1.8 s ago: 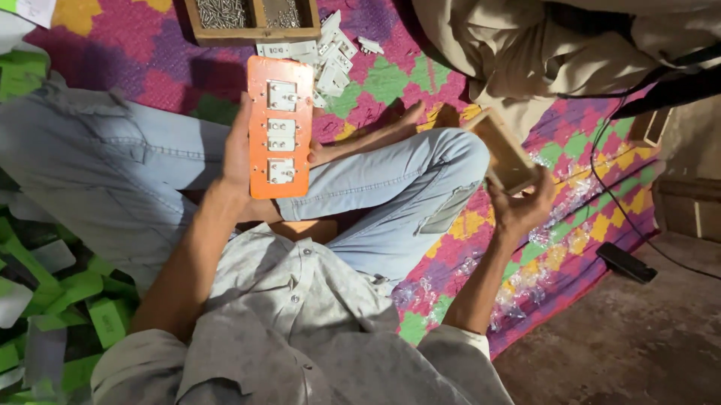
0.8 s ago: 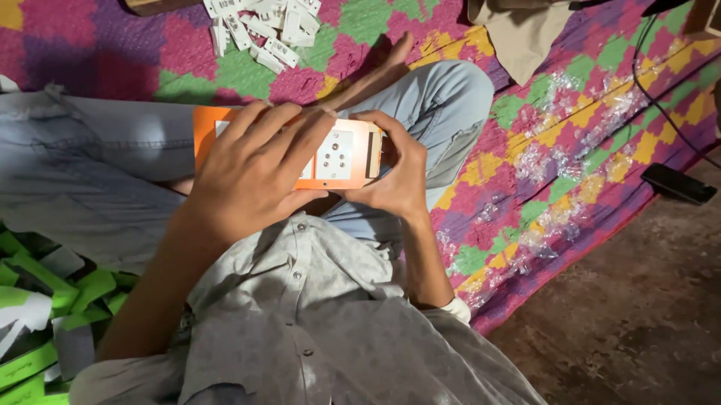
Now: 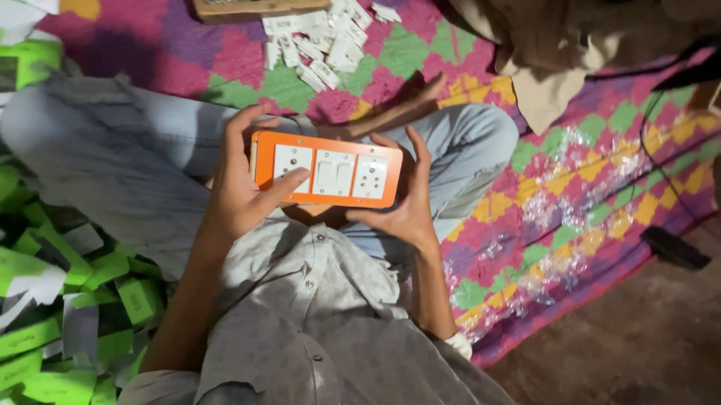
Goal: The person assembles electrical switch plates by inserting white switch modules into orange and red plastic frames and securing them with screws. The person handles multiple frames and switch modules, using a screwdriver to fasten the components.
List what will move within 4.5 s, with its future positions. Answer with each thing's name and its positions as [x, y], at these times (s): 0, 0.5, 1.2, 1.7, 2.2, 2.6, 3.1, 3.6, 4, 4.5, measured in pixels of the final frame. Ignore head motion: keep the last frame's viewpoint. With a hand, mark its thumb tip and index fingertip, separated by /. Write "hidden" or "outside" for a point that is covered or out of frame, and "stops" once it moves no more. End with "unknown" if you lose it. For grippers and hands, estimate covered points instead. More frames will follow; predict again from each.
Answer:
orange switch plate with white sockets: [327, 171] [301, 176] outside outside stops
wooden switch box: [327, 180] [300, 153] outside outside stops
left hand: [303, 177]/[265, 112] [286, 215]/[242, 123] outside [237, 63]/[246, 40] [447, 277]/[459, 274] [443, 283]/[459, 278] [450, 278]/[462, 273] [443, 285]/[462, 277] [433, 291]/[458, 282] [459, 326]/[461, 315]
right hand: [350, 212]/[395, 136] [347, 183]/[355, 146] [311, 136]/[313, 119] [267, 143]/[254, 145] [222, 255]/[219, 252] [197, 271]/[205, 265] [198, 276]/[197, 265] [205, 273]/[214, 267] [209, 273]/[208, 266] [205, 261]/[190, 256]

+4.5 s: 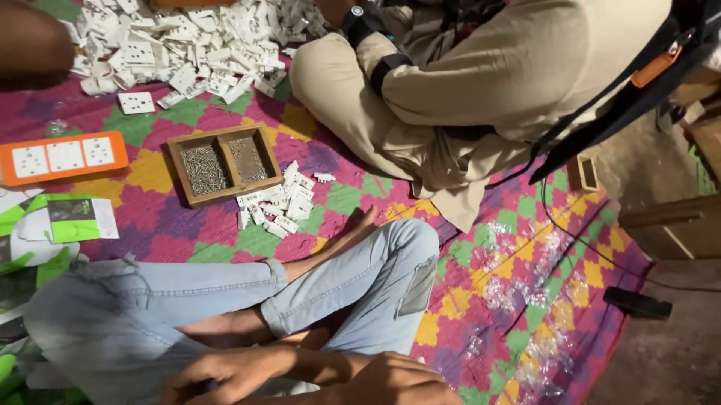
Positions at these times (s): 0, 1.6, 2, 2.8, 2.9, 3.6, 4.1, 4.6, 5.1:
red plastic faceplate: hidden hidden [249, 116] [243, 237] [244, 238] [308, 257] [251, 229] [248, 224] [255, 223]
wooden switch box: hidden hidden [249, 127] [246, 231] [243, 232] [307, 268] [262, 242] [258, 250] [263, 238]
left hand: outside/[441, 400] [269, 238]/[255, 228] [216, 204]/[186, 176] [240, 248]/[272, 223] [235, 256]/[276, 231] [295, 342]/[283, 267] [230, 270]/[213, 253] [257, 250]/[238, 227] [260, 253]/[239, 210]

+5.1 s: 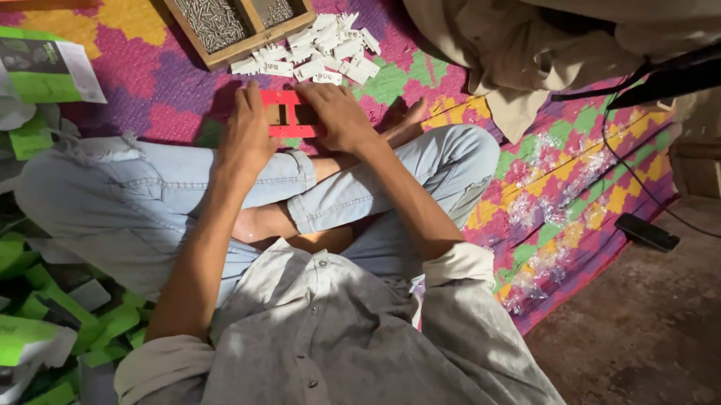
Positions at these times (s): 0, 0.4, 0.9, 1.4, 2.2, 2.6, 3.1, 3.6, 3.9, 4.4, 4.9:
red plastic faceplate: [286, 114] [289, 115] [273, 95] [247, 76] [312, 110] [322, 104] [286, 92] [307, 83] [312, 86] [315, 110] [327, 102]
wooden switch box: [286, 124] [287, 122] [315, 128] stops
white socket module: hidden hidden hidden hidden hidden outside [304, 29] [281, 101] [280, 106] [299, 109] [313, 112]
left hand: [279, 138]/[254, 80] [293, 133]/[263, 85] [253, 94]/[258, 89] [174, 72]/[204, 53] [277, 98]/[298, 100] [289, 89]/[306, 89] [240, 84]/[269, 74] [246, 88]/[271, 66] [285, 101]/[278, 74] [310, 109]/[300, 86] [315, 105]/[305, 88]
right hand: [316, 136]/[299, 84] [315, 147]/[303, 85] [340, 68]/[338, 43] [337, 75]/[327, 60] unknown

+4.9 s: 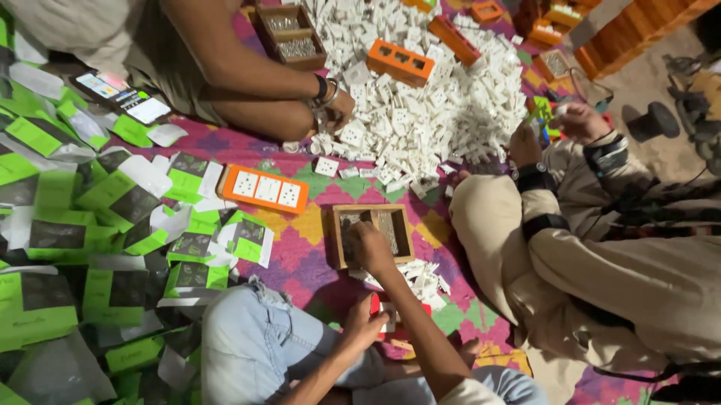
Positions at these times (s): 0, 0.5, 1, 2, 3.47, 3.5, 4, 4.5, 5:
red plastic faceplate: [397, 315] [394, 316] [382, 318] [383, 322] [396, 315] [397, 315] [397, 328] [327, 234] [325, 253]
white socket module: [383, 318] [380, 312] [372, 315] [369, 323] [387, 309] [387, 308] [378, 323] [326, 271] [333, 287]
left hand: [387, 313]/[383, 298] [385, 308]/[385, 296] [381, 309]/[374, 283] [372, 322]/[373, 302] [392, 342]/[391, 296] [391, 341]/[391, 296] [390, 353]/[378, 306] [309, 260]/[331, 257] [305, 275]/[342, 272]
right hand: [356, 240]/[352, 228] [428, 289]/[431, 284] [409, 307]/[408, 311] [385, 320]/[388, 307] [425, 296]/[423, 309] [424, 296]/[423, 310] [421, 301]/[420, 316] [462, 287]/[456, 288] [393, 268]/[392, 254]

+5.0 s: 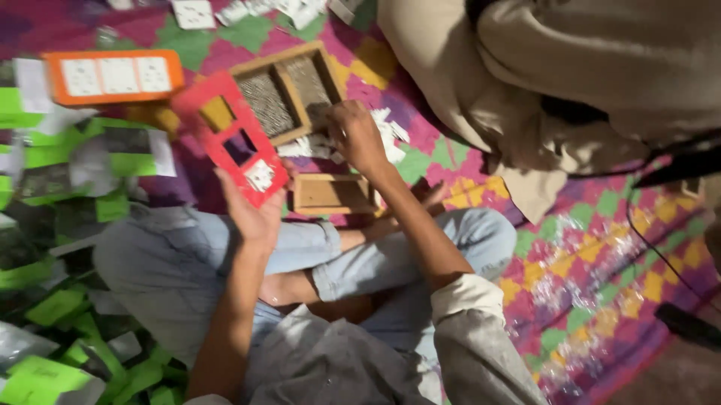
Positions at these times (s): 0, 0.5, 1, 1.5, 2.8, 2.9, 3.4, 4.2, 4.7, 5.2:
red plastic faceplate: [232, 139] [261, 143] [268, 135] [271, 134] [299, 148] [297, 150] [294, 153] [295, 156] [293, 156] [284, 153]
white socket module: [259, 175] [278, 172] [283, 166] [286, 165] [308, 180] [308, 182] [305, 188] [305, 188] [301, 185] [294, 182]
left hand: [215, 173]/[267, 154] [242, 166]/[290, 156] [248, 157]/[295, 147] [250, 155]/[296, 146] [276, 162]/[321, 161] [275, 166]/[321, 165] [271, 169]/[299, 152] [272, 166]/[304, 154] [270, 163]/[298, 148] [261, 160]/[286, 147]
right hand: [335, 130]/[328, 114] [331, 98]/[325, 94] [330, 92]/[325, 86] [326, 94]/[319, 87] [363, 174]/[367, 177] [357, 184]/[361, 185] [328, 191]/[324, 181] [322, 191]/[322, 181] [320, 189]/[319, 180] [314, 192]/[313, 181]

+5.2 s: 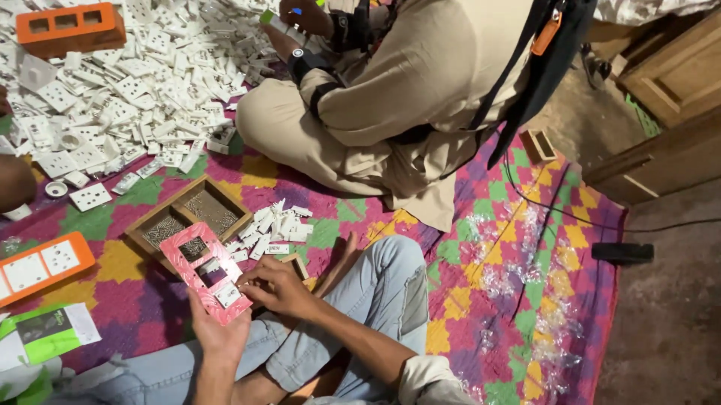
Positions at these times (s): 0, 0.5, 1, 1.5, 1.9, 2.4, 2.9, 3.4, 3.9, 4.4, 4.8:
red plastic faceplate: [208, 273] [209, 272] [203, 274] [203, 274] [191, 276] stops
white socket module: [228, 295] [226, 296] [221, 298] [221, 298] [211, 300] [216, 298] stops
left hand: [188, 288]/[209, 267] [186, 289]/[209, 265] [181, 291]/[205, 268] [181, 292]/[206, 267] [168, 295]/[197, 269] [173, 294]/[203, 269] stops
right hand: [243, 292]/[239, 282] [244, 292]/[241, 285] [241, 293]/[237, 286] [241, 295]/[240, 286] [236, 310]/[225, 287] [239, 306]/[238, 292] stops

